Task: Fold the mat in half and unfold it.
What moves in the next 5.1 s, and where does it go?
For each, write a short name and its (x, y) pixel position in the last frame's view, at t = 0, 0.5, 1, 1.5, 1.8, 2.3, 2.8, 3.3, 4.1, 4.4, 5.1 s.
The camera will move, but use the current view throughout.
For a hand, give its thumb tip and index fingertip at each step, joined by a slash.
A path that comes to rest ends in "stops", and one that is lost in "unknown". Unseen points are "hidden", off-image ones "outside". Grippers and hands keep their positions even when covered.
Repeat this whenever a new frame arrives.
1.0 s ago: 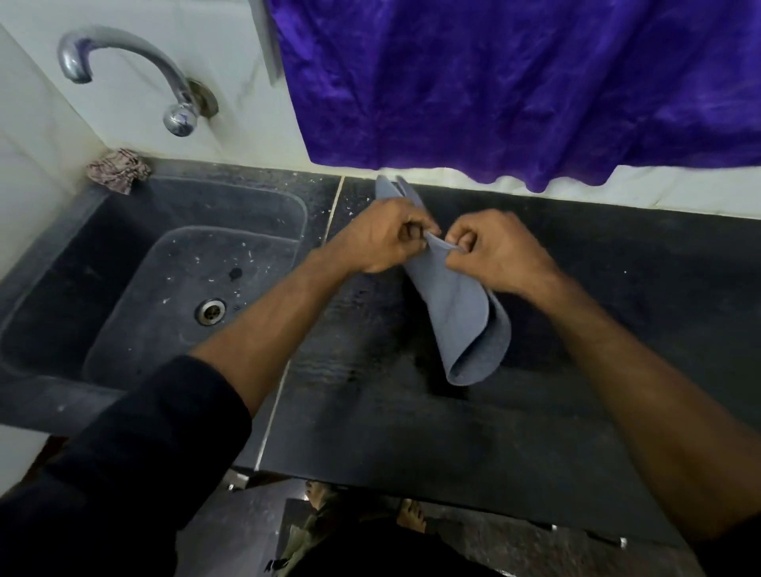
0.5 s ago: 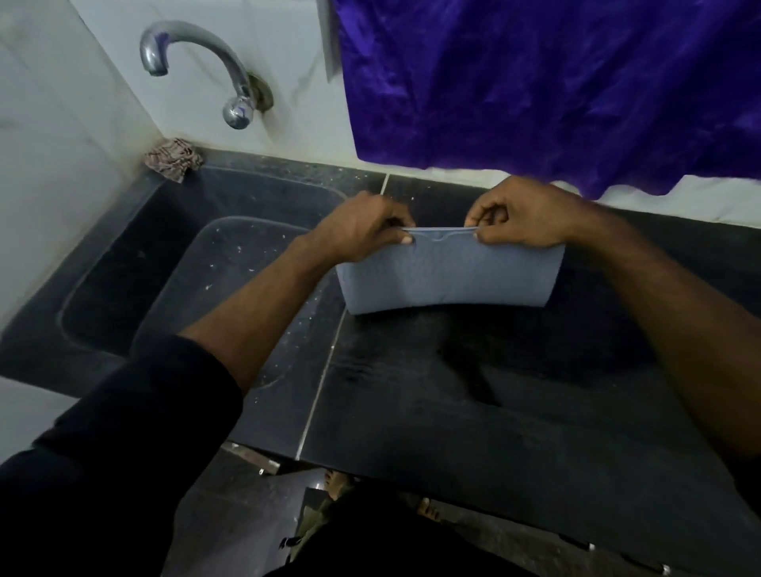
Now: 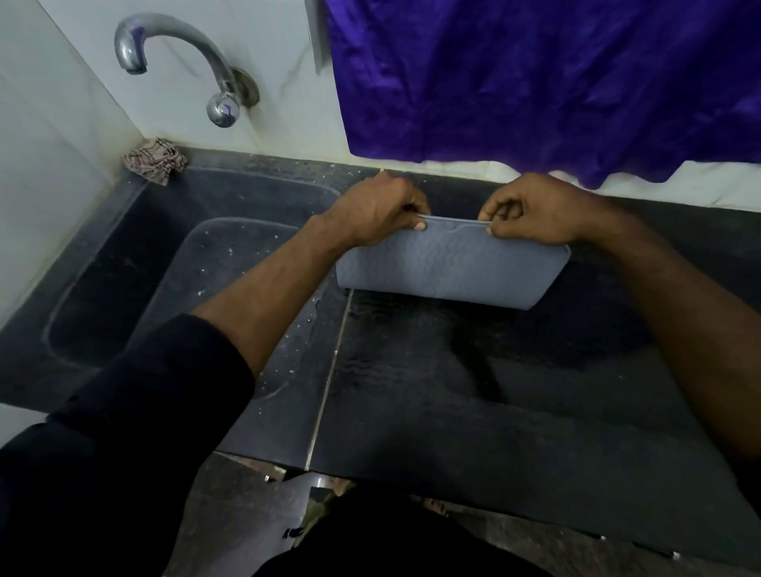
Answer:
gray silicone drying mat: (449, 264) (449, 266) (452, 299) (440, 325) (434, 308) stops
left hand: (425, 220)/(426, 215) (422, 224)/(425, 215) (422, 268)/(423, 260) (422, 387)/(423, 377) (401, 405)/(406, 394) (378, 427)/(386, 409) (373, 429)/(381, 404) (373, 411)/(379, 399) (370, 427)/(380, 404) (368, 429)/(377, 404) (373, 416)/(376, 404)
right hand: (493, 231)/(480, 227) (495, 228)/(482, 225) (487, 274)/(477, 271) (458, 321)/(455, 291) (459, 268)/(462, 238) (491, 252)/(513, 238) (520, 258)/(530, 259) (528, 247)/(528, 257) (529, 252)/(536, 258) (529, 253)/(538, 257) (520, 251)/(531, 257)

